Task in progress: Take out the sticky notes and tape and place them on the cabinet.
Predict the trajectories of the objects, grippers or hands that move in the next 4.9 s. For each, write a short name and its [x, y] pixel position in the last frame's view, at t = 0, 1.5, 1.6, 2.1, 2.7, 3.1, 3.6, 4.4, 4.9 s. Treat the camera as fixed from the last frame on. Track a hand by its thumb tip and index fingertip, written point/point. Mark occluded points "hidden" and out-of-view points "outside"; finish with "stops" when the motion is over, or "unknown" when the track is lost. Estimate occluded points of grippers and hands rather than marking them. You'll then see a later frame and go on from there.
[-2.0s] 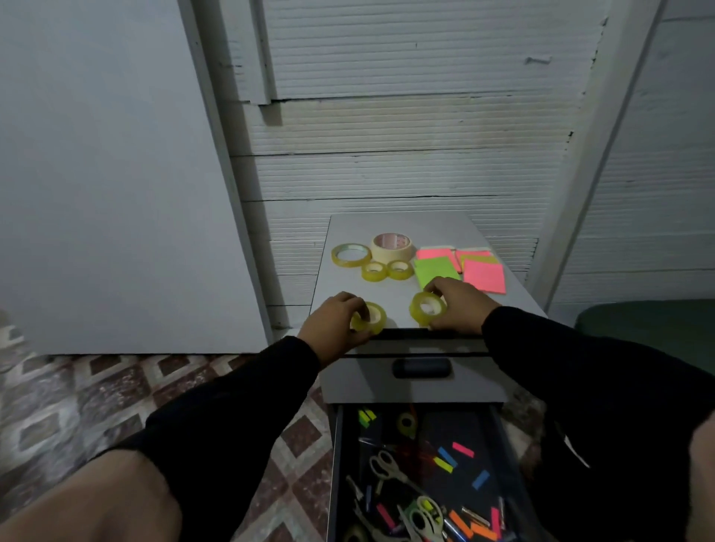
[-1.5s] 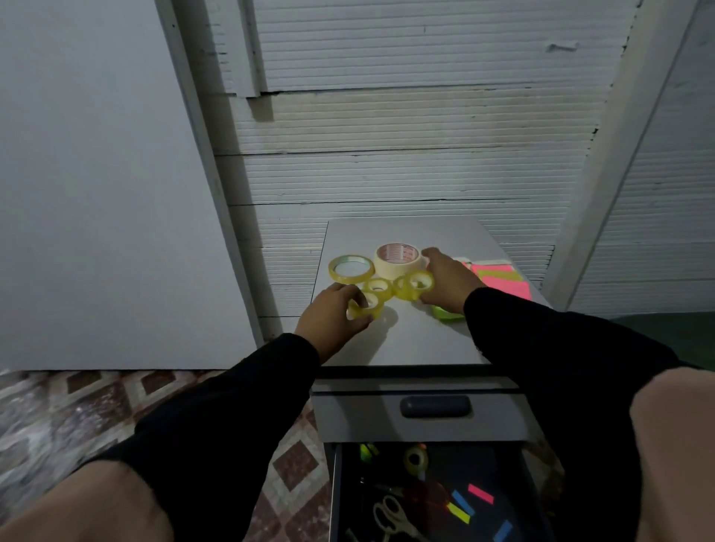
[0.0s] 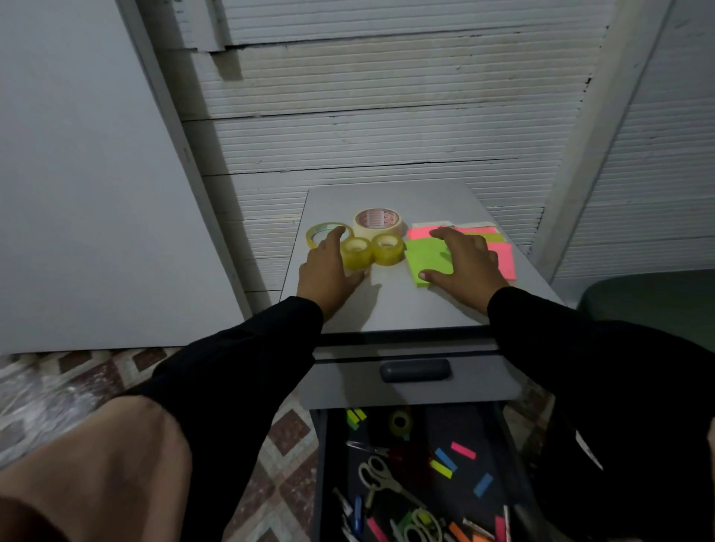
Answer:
small yellowish tape roll: outside outside outside [353, 529] [363, 479] [353, 471] [355, 471] [362, 368] [339, 290]
small yellowish tape roll: [401, 421] [401, 421] [401, 421] [401, 421] [401, 421] [401, 421] [419, 463] [428, 377] [407, 285]
left hand: [365, 271]/[341, 229] outside/[349, 521] outside/[344, 521] outside/[355, 506] [371, 484]/[362, 441] [360, 477]/[352, 435] [363, 480]/[354, 436] [375, 389]/[365, 333] [347, 307]/[336, 259]
right hand: [420, 272]/[431, 231] [455, 516]/[449, 477] [456, 517]/[451, 480] [457, 520]/[454, 485] [419, 475]/[413, 439] [412, 452]/[401, 419] [421, 473]/[418, 443] [428, 404]/[415, 356] [405, 299]/[406, 246]

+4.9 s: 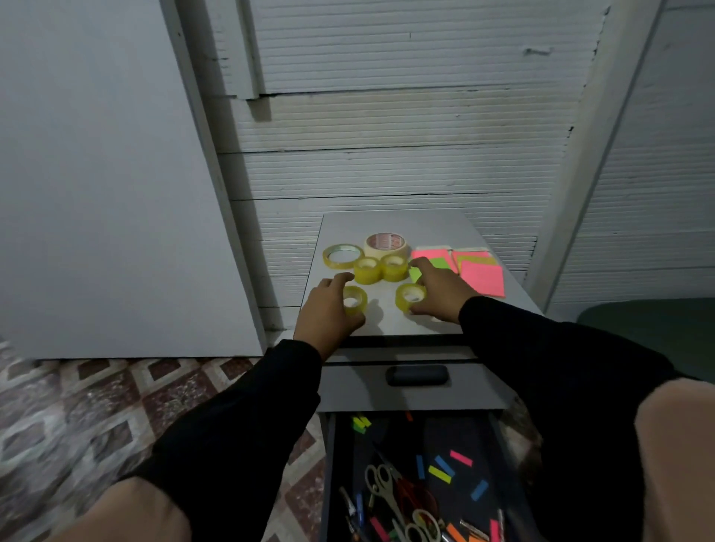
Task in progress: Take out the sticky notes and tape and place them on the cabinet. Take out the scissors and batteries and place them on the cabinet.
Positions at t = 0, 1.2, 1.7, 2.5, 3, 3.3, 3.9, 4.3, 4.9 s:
small yellowish tape roll: [353, 300] [369, 288] stops
small yellowish tape roll: [410, 297] [399, 285] stops
white-handled scissors: [427, 529] [427, 529] [427, 529] [427, 529] [427, 529] [427, 529] [427, 529] outside [450, 512]
left hand: [360, 313]/[351, 273] [377, 301]/[357, 261] [374, 364]/[367, 314] [366, 536]/[363, 504] outside/[390, 529] [389, 541]/[410, 518] [388, 539]/[402, 514] [386, 535]/[394, 519] outside/[392, 537]
right hand: [408, 308]/[410, 264] [404, 303]/[414, 262] [428, 352]/[430, 309] [451, 517]/[446, 484] outside/[454, 537] outside outside outside [465, 538]/[467, 530]

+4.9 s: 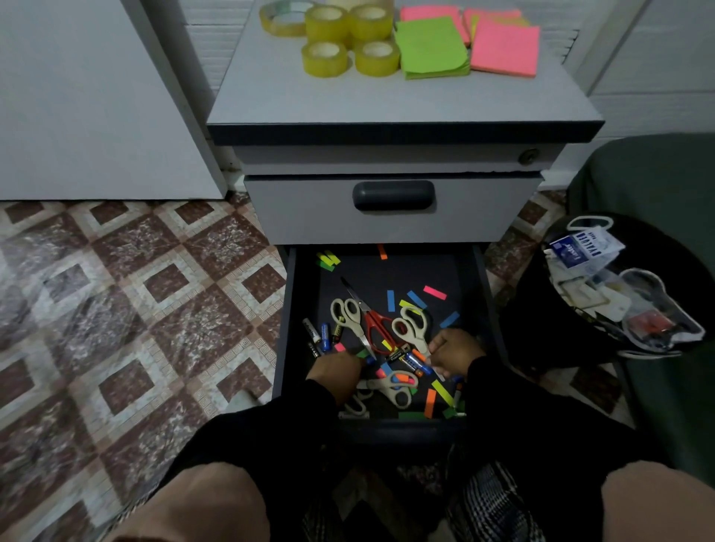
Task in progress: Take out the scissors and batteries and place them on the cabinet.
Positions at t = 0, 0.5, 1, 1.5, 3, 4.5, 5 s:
white-handled scissors: [382, 386] [361, 363] [251, 262] [145, 91] [244, 75] stops
white-handled scissors: [418, 340] [414, 322] [358, 237] [295, 113] [289, 75] stops
left hand: [354, 365]/[357, 361] [327, 360]/[322, 358] [227, 314]/[228, 320] [169, 159]/[155, 157] [248, 103]/[240, 89] [333, 339]/[324, 314] [336, 336]/[334, 314]
right hand: [430, 361]/[433, 354] [443, 341]/[433, 338] [399, 271]/[380, 267] [321, 140]/[295, 130] [355, 111]/[348, 100] [418, 318]/[416, 306] [408, 329]/[403, 325]

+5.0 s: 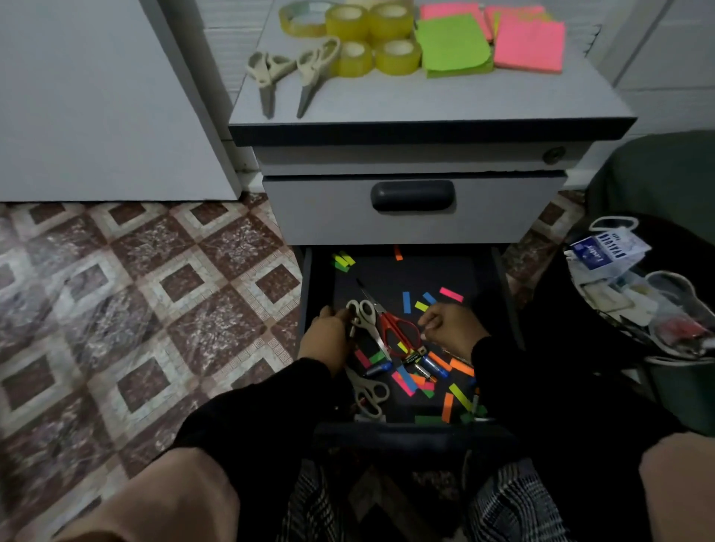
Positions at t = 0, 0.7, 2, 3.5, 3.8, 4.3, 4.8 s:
white-handled scissors: [369, 324] [370, 338] [333, 293] [144, 103] [158, 114] [204, 62] [300, 35]
red-handled scissors: [385, 318] [389, 316] [425, 306] [280, 48] [276, 62] [274, 60] [282, 77]
left hand: [352, 338]/[350, 315] [357, 332]/[364, 307] [337, 314]/[314, 280] [162, 106]/[144, 150] [172, 109]/[157, 153] [229, 47]/[199, 100] [320, 28]/[281, 51]
right hand: [425, 332]/[420, 327] [406, 334]/[411, 303] [470, 340]/[460, 304] [267, 68]/[307, 49] [256, 77]/[300, 63] [290, 43]/[331, 43] [432, 93]/[448, 81]

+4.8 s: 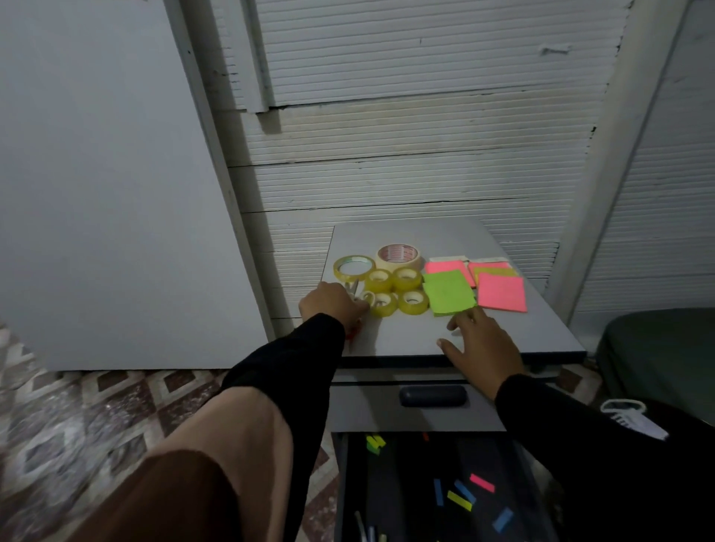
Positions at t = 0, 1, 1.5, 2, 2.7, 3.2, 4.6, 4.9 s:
white-handled scissors: [351, 295] [350, 311] stops
white-handled scissors: outside outside outside outside outside outside [398, 338] [403, 341]
left hand: [365, 295]/[338, 303] [371, 356]/[338, 338] [366, 490]/[338, 475] [364, 516]/[340, 502] [369, 515]/[346, 499] [365, 504]/[345, 495] [350, 339]/[333, 328] [343, 324]/[325, 312]
right hand: [439, 336]/[449, 325] [430, 371]/[442, 350] [418, 489]/[425, 463] outside outside outside [407, 348]/[423, 349] [411, 352]/[430, 351]

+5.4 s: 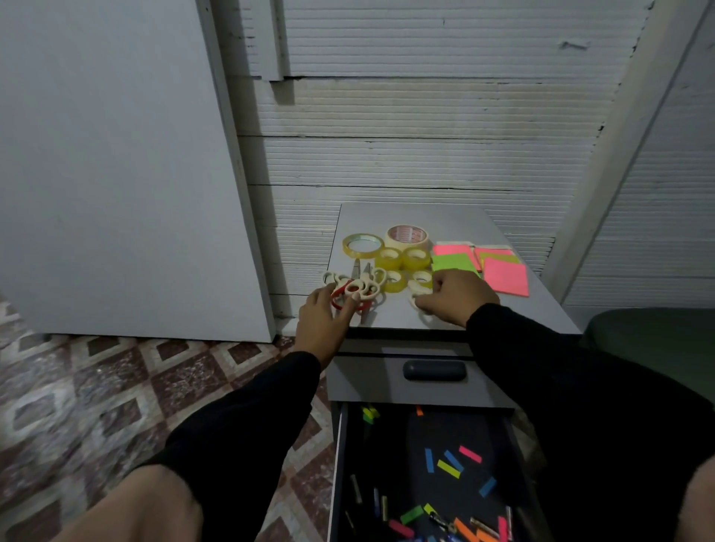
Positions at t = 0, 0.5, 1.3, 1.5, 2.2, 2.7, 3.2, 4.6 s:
white-handled scissors: [418, 292] [364, 268] [358, 274] [363, 275] [363, 275] [363, 275] hidden hidden
bunch of small batteries: hidden hidden hidden hidden hidden [488, 534] [481, 524] [444, 495]
blue battery: [408, 540] [408, 540] [408, 540] [408, 540] [408, 540] [408, 540] [408, 540] [399, 508]
left hand: [353, 293]/[335, 282] [338, 279]/[341, 278] [347, 277]/[336, 279] [352, 292]/[334, 286] [406, 470]/[379, 425] [388, 531]/[386, 488] [385, 527]/[381, 515] [392, 510]/[380, 513]
right hand: [419, 300]/[440, 300] [358, 273]/[372, 271] [377, 262]/[385, 269] [398, 283]/[406, 289] [474, 445]/[478, 448] [489, 511]/[480, 509] [493, 529]/[485, 525] [454, 500]/[451, 494]

